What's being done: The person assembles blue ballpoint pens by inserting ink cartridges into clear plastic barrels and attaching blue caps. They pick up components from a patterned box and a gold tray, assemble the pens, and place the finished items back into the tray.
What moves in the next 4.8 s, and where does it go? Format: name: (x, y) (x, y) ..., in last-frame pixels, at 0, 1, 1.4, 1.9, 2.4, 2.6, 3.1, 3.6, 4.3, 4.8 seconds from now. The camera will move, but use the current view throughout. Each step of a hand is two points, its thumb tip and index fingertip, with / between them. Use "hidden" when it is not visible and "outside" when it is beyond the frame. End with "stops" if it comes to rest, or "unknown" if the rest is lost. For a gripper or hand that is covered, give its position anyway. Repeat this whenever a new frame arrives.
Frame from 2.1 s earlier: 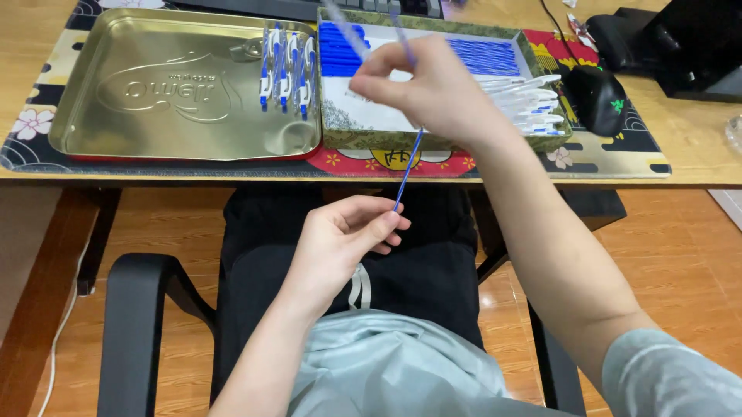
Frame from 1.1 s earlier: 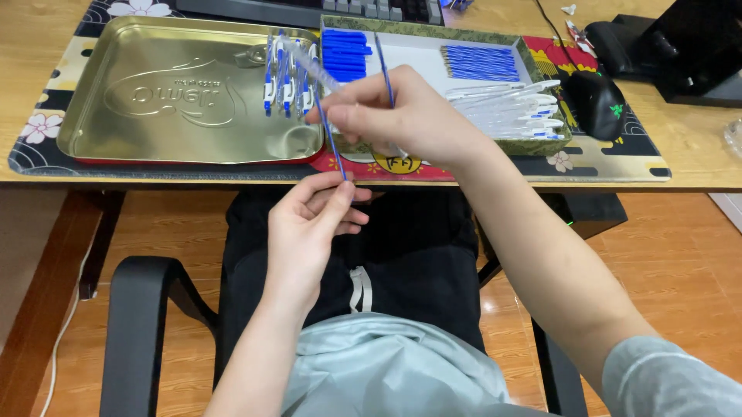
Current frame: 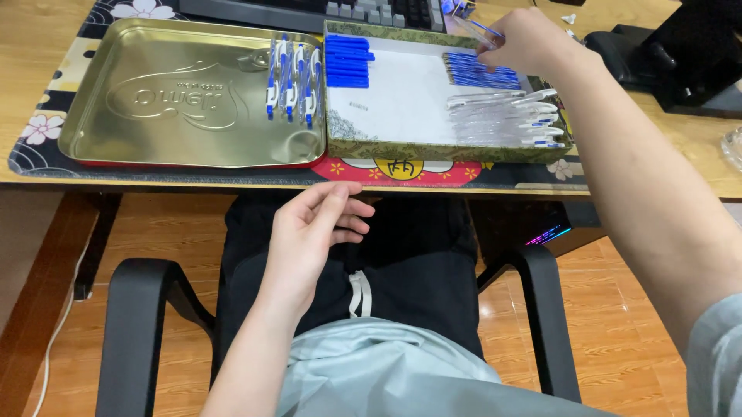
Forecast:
blue ink refill: (487, 30) (549, 26) (542, 21) (517, 65) (508, 52) (495, 58) (507, 41) (539, 26) (631, 19) (564, 59)
clear pen barrel with white clip: (475, 32) (527, 43) (501, 42) (497, 94) (490, 99) stops
clear pen with white clip: (272, 79) (272, 79) (272, 79) (272, 79) (272, 79) (272, 79) (272, 79) (276, 76) (248, 74) (271, 37)
left hand: (344, 189)/(362, 190) (348, 194)/(366, 195) (348, 192)/(367, 196) (346, 194)/(364, 194) (343, 190)/(361, 194) (342, 189)/(361, 193) (269, 87)/(291, 83) (258, 78)/(263, 106) (241, 95)/(227, 70) (239, 64)/(243, 59)
right hand: (482, 58)/(485, 63) (530, 41)/(517, 42) (506, 50)/(510, 55) (494, 102)/(496, 94) (483, 85)/(496, 87) (473, 78)/(484, 93) (484, 62)/(493, 78) (512, 33)/(502, 62) (613, 4)/(582, 29) outside/(548, 55)

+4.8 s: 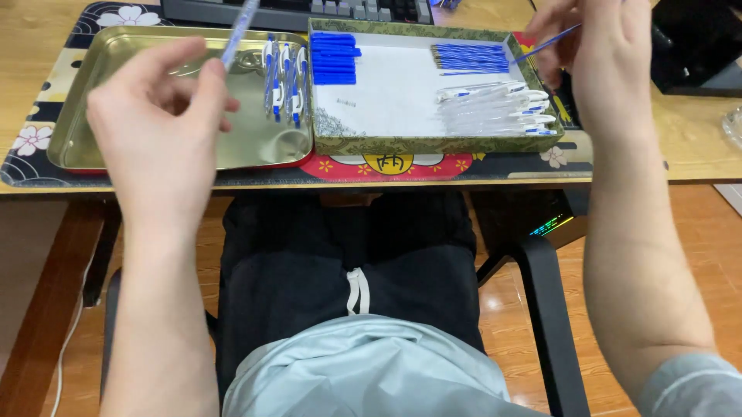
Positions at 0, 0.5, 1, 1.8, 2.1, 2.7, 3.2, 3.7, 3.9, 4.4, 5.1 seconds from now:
blue ink refill: (547, 44) (408, 191) (404, 185) (413, 155) (457, 142) (369, 10) (338, 19) (394, 6) (532, 4) (587, 78) (582, 78)
clear pen with white clip: (238, 35) (297, 185) (306, 185) (355, 194) (361, 202) (357, 229) (352, 228) (353, 207) (342, 218) (363, 229) (363, 231)
blue pen plunger: (252, 3) (245, 188) (244, 176) (366, 159) (388, 162) (340, 41) (328, 56) hidden hidden hidden hidden
black computer mouse: (581, 101) (581, 101) (581, 101) (581, 101) (581, 101) (581, 101) (581, 101) (581, 101) (580, 97) (580, 89) (577, 86)
left hand: (215, 64)/(219, 59) (302, 172)/(307, 156) (306, 172)/(312, 165) (368, 207)/(361, 195) (376, 217)/(367, 205) (367, 209)/(389, 204) (364, 208)/(387, 208) (371, 221)/(369, 210) (369, 218)/(359, 206) (380, 220)/(375, 210) (376, 216)/(376, 195)
right hand: outside/(531, 40) (357, 186)/(342, 176) (350, 187)/(339, 178) (378, 166)/(359, 155) (384, 169)/(374, 163) (352, 39)/(354, 37) (338, 50)/(340, 54) (369, 15)/(369, 18) outside (586, 72)/(591, 58) (570, 82)/(579, 60)

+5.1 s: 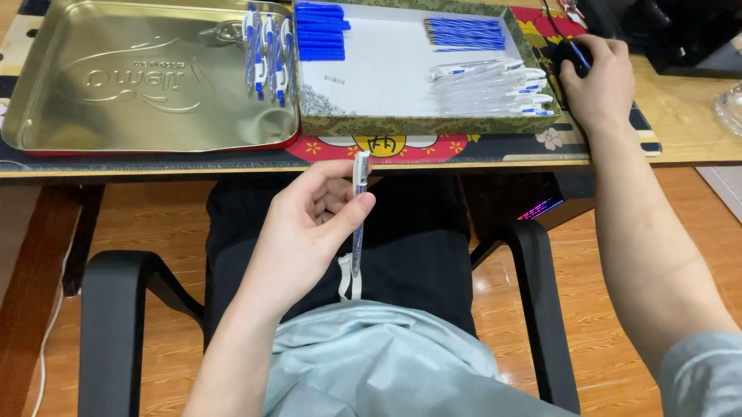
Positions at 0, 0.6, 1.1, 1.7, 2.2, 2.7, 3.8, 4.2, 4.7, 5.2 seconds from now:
blue ink refill: (581, 57) (583, 52) (583, 52) (584, 54) (585, 53) (584, 55) (605, 48) (652, 37) (413, 90) (445, 14)
clear pen with white clip: (358, 215) (362, 216) (373, 219) (365, 210) (365, 211) (363, 216) (393, 197) (388, 166) (351, 94) outside
blue ink refill: hidden hidden hidden hidden hidden hidden hidden hidden (360, 180) (336, 120)
left hand: (370, 200)/(370, 178) (372, 202)/(376, 177) (382, 205)/(388, 180) (368, 195)/(361, 153) (356, 186)/(353, 149) (356, 181)/(360, 165) (338, 171)/(343, 164) (309, 166)/(317, 142) (360, 188)/(374, 175) (340, 180)/(343, 168)
right hand: (569, 61)/(578, 38) (569, 60)/(582, 37) (570, 59)/(583, 38) (570, 61)/(590, 31) (569, 64)/(581, 38) (569, 64)/(580, 37) (601, 39)/(608, 28) (584, 39)/(544, 54) (349, 98)/(335, 98) (362, 20)/(338, 31)

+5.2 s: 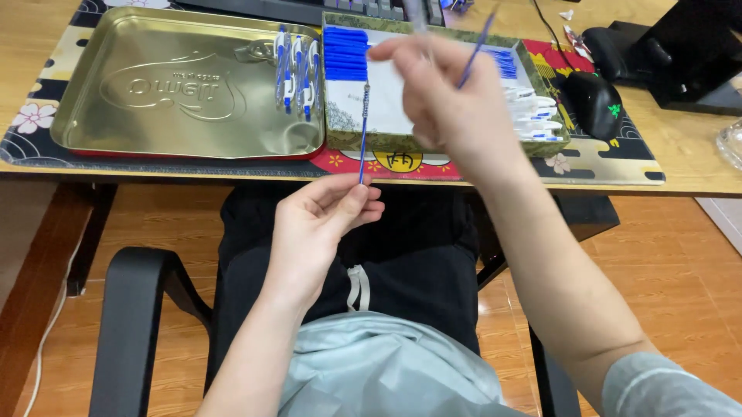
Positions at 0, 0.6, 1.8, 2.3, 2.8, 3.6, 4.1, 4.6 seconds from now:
blue ink refill: (477, 49) (370, 43) (428, 32) (476, 24) (495, 23) (533, 61) (530, 81) (534, 77)
clear pen with white clip: (417, 25) (352, 39) (422, 46) hidden hidden (499, 93) stops
blue ink refill: (364, 137) (347, 129) (363, 98) (479, 53) hidden hidden hidden hidden
small metal spring: (366, 100) (349, 81) hidden hidden hidden hidden hidden hidden
left hand: (364, 192)/(367, 181) (351, 184)/(354, 176) (347, 180)/(346, 156) (341, 183)/(354, 174) (331, 182)/(346, 175) (337, 186)/(356, 180) stops
right hand: (402, 51)/(378, 58) (349, 81)/(349, 86) (362, 57)/(355, 66) (476, 41)/(482, 44) (477, 47)/(489, 40) (509, 91)/(514, 86) (509, 111)/(510, 107) (521, 103)/(520, 100)

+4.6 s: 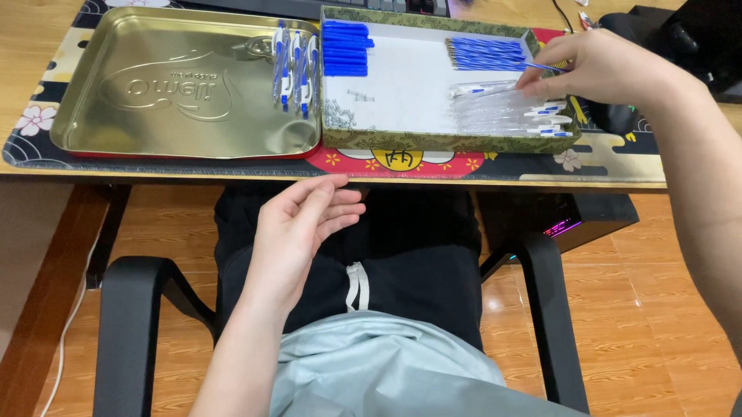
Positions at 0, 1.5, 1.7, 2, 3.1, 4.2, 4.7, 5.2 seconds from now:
blue ink refill: (540, 67) (609, 52) (612, 55) (627, 50) (475, 95) (442, 136) (447, 106) (460, 87)
clear pen with white clip: (278, 60) (263, 57) (262, 60) (234, 49) (390, 134) (362, 139) (369, 141) (373, 158)
blue pen plunger: hidden (265, 29) (268, 30) (274, 48) (443, 100) (309, 88) (345, 86) (390, 110)
left hand: (330, 186)/(349, 179) (253, 78)/(255, 73) (255, 82)/(253, 79) (218, 52)/(219, 50) (381, 149)/(394, 134) (361, 125)/(357, 104) (380, 141)/(371, 116) (392, 160)/(374, 141)
right hand: (527, 95)/(526, 92) (600, 53)/(600, 71) (601, 55)/(602, 76) (615, 49)/(605, 49) (407, 116)/(394, 120) (400, 130)/(375, 131) (443, 88)/(396, 79) (389, 118)/(382, 115)

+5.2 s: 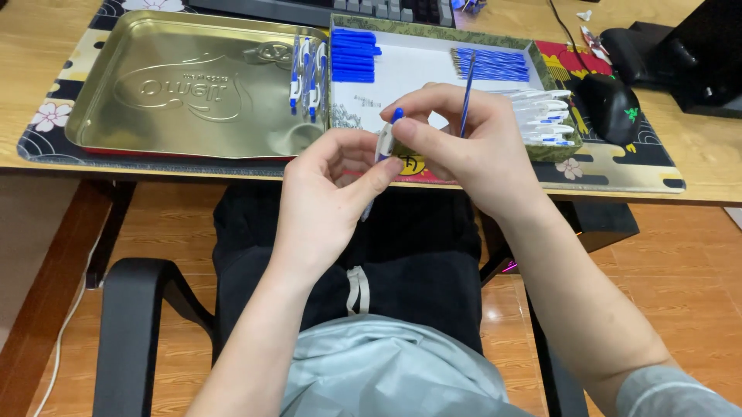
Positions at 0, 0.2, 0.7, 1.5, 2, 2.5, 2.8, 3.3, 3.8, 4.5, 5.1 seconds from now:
blue ink refill: (466, 95) (493, 61) (412, 9) (358, 20) (402, 45) (454, 61) (410, 50) (422, 35) (433, 20) (350, 83) (371, 59)
clear pen with white clip: (380, 162) (384, 170) (394, 195) (400, 193) (353, 175) (367, 111) (349, 91) (442, 66) (414, 69) (359, 101) (368, 81)
blue pen plunger: (398, 116) (408, 102) (354, 20) (350, 59) hidden hidden hidden hidden hidden hidden hidden
blue ink refill: hidden hidden hidden hidden hidden hidden hidden (350, 120) (334, 117) (328, 113) (324, 112)
small metal spring: hidden hidden hidden hidden hidden hidden hidden (355, 76) (343, 45) hidden hidden
left hand: (398, 164)/(381, 146) (398, 163)/(397, 150) (403, 176)/(408, 165) (411, 182)/(416, 169) (349, 158)/(335, 119) (307, 142)/(308, 127) (347, 173)/(349, 170) (350, 176)/(355, 175) (336, 175)/(341, 174) (333, 172)/(337, 172) (333, 169)/(340, 169)
right hand: (397, 123)/(390, 120) (413, 91)/(401, 95) (367, 34)/(373, 19) (360, 58)/(359, 60) (367, 71)/(369, 84) (390, 105)/(380, 99) (350, 72)/(348, 89) outside/(412, 11) (351, 48)/(353, 59) (342, 127)/(340, 133) (334, 107)/(331, 108)

